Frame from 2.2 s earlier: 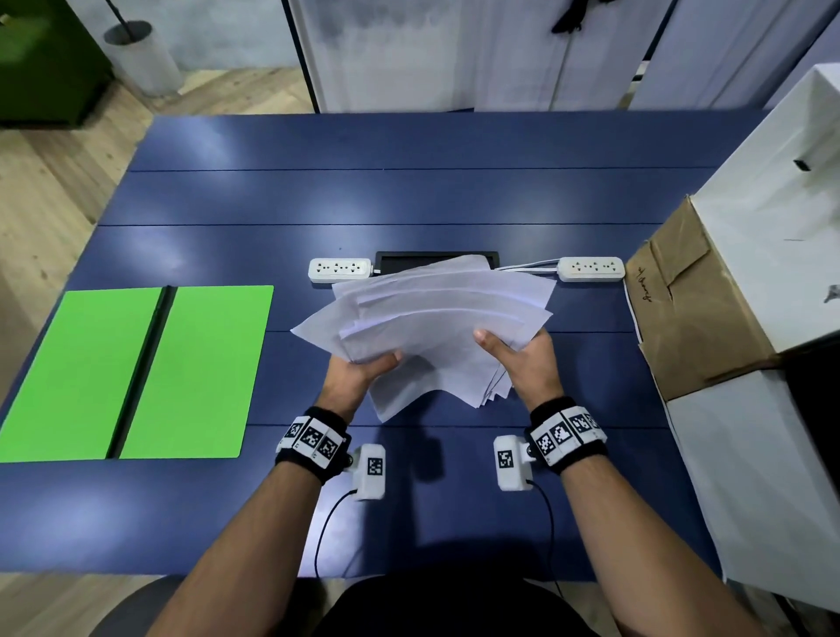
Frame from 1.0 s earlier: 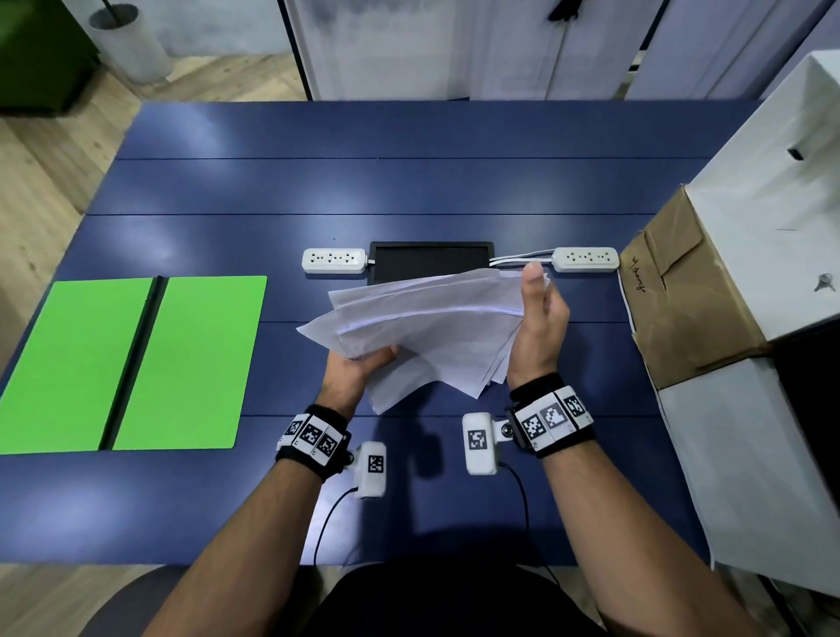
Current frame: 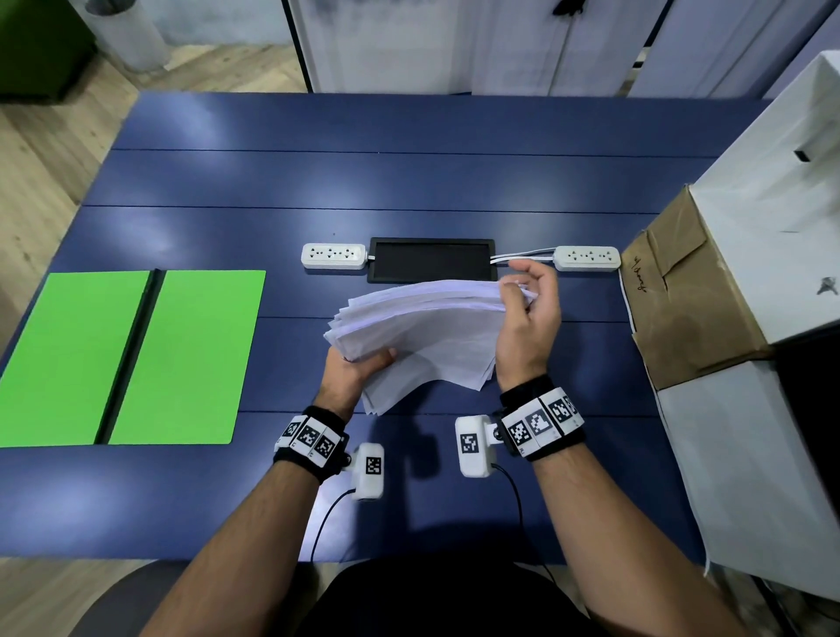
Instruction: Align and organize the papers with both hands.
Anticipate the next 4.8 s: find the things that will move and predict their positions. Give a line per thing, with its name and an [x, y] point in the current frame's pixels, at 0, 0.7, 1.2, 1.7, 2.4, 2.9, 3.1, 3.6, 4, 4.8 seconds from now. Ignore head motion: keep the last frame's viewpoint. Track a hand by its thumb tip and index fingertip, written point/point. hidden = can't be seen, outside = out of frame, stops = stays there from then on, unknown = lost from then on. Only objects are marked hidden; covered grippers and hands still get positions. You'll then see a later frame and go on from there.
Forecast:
left hand: [395, 354]/[386, 323] [394, 348]/[389, 329] [392, 343]/[395, 329] [369, 275]/[368, 316] [353, 299]/[371, 307] [360, 297]/[364, 324] [366, 301]/[370, 311] [364, 303]/[371, 324] [360, 303]/[375, 306] [383, 318]/[367, 303]
right hand: [508, 281]/[512, 269] [496, 284]/[519, 259] [473, 324]/[483, 308] [467, 332]/[476, 316] [471, 328]/[479, 316] [473, 318]/[489, 304] [488, 301]/[504, 292] [503, 286]/[502, 293] [505, 282]/[500, 286] [473, 324]/[479, 314]

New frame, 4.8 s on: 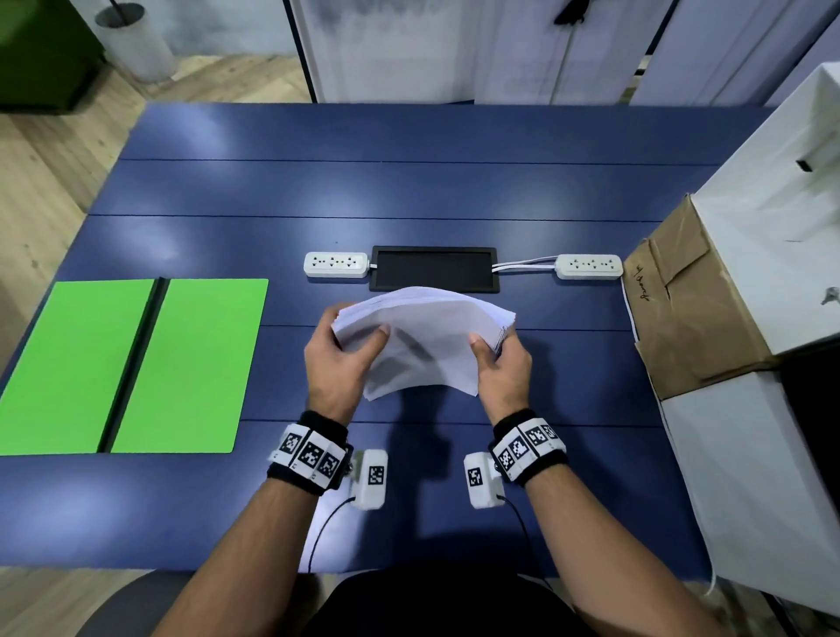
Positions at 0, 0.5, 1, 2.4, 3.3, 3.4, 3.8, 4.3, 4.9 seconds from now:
stack of white papers: [423, 339] [435, 346] [420, 333] [427, 354] stops
left hand: [383, 329]/[367, 314] [425, 315]/[435, 301] [397, 305]/[381, 302] [368, 391]/[365, 370] [366, 378]/[359, 365] [367, 379]/[363, 364] [360, 377]/[351, 362] [353, 353]/[353, 359] [349, 339]/[351, 348]
right hand: [474, 335]/[480, 324] [475, 331]/[481, 319] [482, 367]/[538, 348] [484, 378]/[492, 355] [486, 380]/[494, 356] [486, 380]/[494, 359] [496, 367]/[507, 343] [521, 324]/[514, 330] [519, 328]/[513, 343]

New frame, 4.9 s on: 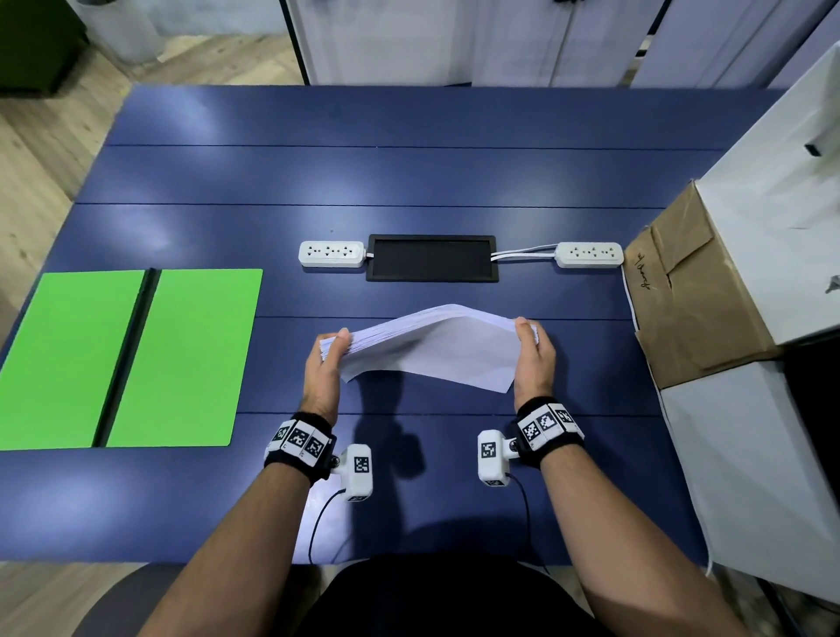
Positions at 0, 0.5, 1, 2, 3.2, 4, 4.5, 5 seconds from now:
stack of white papers: [430, 344] [422, 335] [418, 348] [422, 345] [424, 327] stops
left hand: [346, 331]/[348, 340] [346, 355]/[346, 347] [357, 371]/[353, 362] [404, 349]/[397, 306] [389, 352]/[386, 330] [392, 323]/[379, 304] [355, 275]/[373, 285] [352, 275]/[367, 307]
right hand: [519, 319]/[512, 334] [499, 344]/[501, 339] [479, 374]/[488, 354] [498, 355]/[500, 339] [460, 337]/[470, 320] [463, 331]/[484, 298] [495, 271]/[486, 283] [493, 269]/[491, 301]

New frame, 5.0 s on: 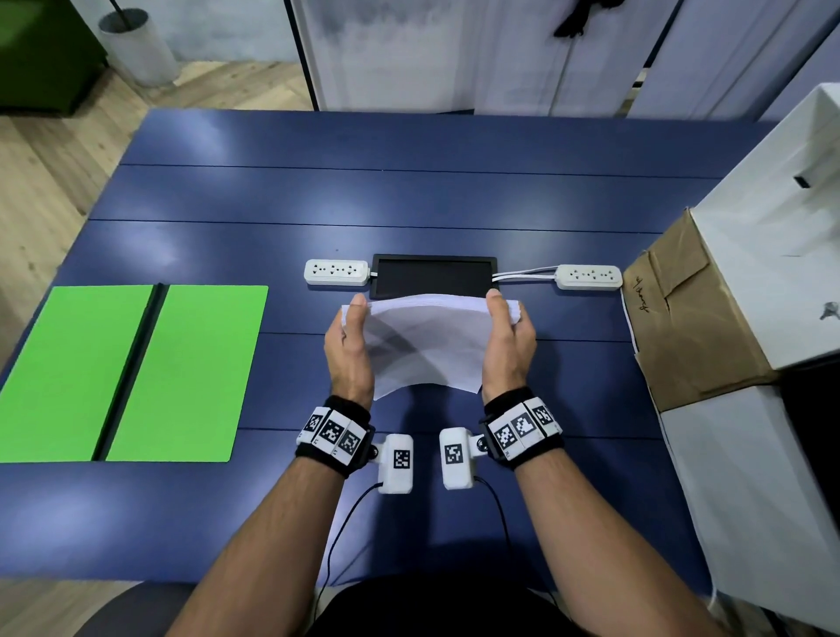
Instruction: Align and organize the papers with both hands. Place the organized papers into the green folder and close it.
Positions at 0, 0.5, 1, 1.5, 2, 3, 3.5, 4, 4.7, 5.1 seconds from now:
stack of white papers: [428, 341] [429, 337] [430, 336] [429, 332] [416, 354] [382, 411] [418, 412] [438, 417] [459, 435] [433, 425]
green folder with black spine: [131, 372] [131, 372] [131, 372] [131, 372] [131, 372] [131, 372] [121, 373] [240, 411] [331, 424] [375, 426]
left hand: [357, 295]/[371, 327] [393, 350]/[382, 330] [396, 366]/[389, 351] [391, 365]/[386, 352] [383, 385]/[381, 368] [348, 420]/[347, 402] [229, 432]/[216, 408] [341, 477]/[344, 440] [312, 476]/[313, 432] [360, 475]/[358, 430]
right hand: [495, 291]/[492, 323] [457, 339]/[476, 319] [469, 361]/[474, 336] [470, 357]/[470, 338] [466, 368]/[463, 345] [422, 417]/[418, 396] [454, 421]/[458, 392] [474, 426]/[477, 399] [494, 444]/[496, 417] [467, 432]/[469, 410]

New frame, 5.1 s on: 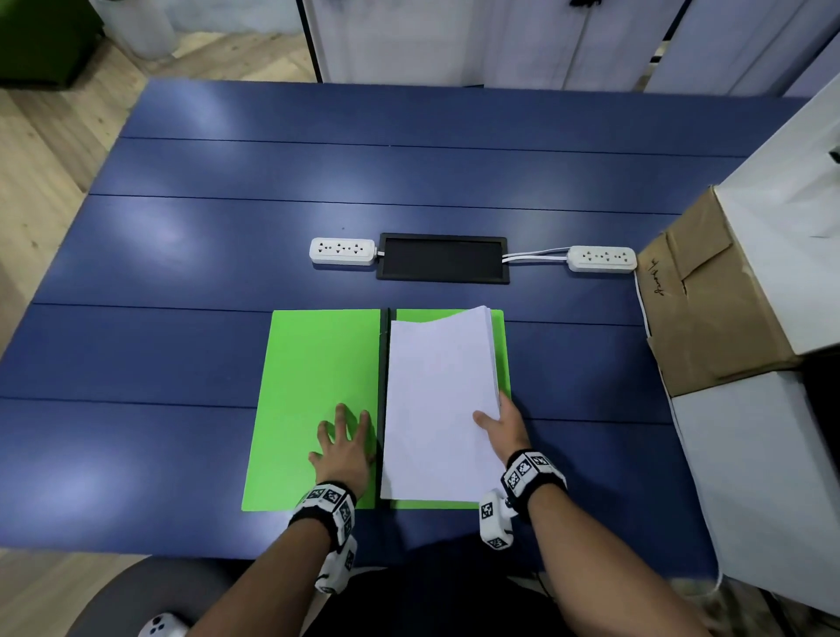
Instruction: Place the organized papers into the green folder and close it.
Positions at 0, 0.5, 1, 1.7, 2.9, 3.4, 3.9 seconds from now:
green folder with black spine: [382, 407] [383, 406] [386, 406] [447, 402] [370, 386] [230, 364] [205, 351]
left hand: [367, 456]/[365, 411] [366, 457]/[360, 413] [275, 452]/[261, 454] [436, 412]/[442, 420] [326, 416]/[297, 408] [193, 392]/[156, 381] [252, 384]/[251, 361]
right hand: [476, 414]/[478, 393] [485, 410]/[505, 396] [513, 427]/[517, 409] [530, 409]/[522, 408] [489, 424]/[493, 405] [469, 418]/[474, 389] [473, 419]/[476, 392]

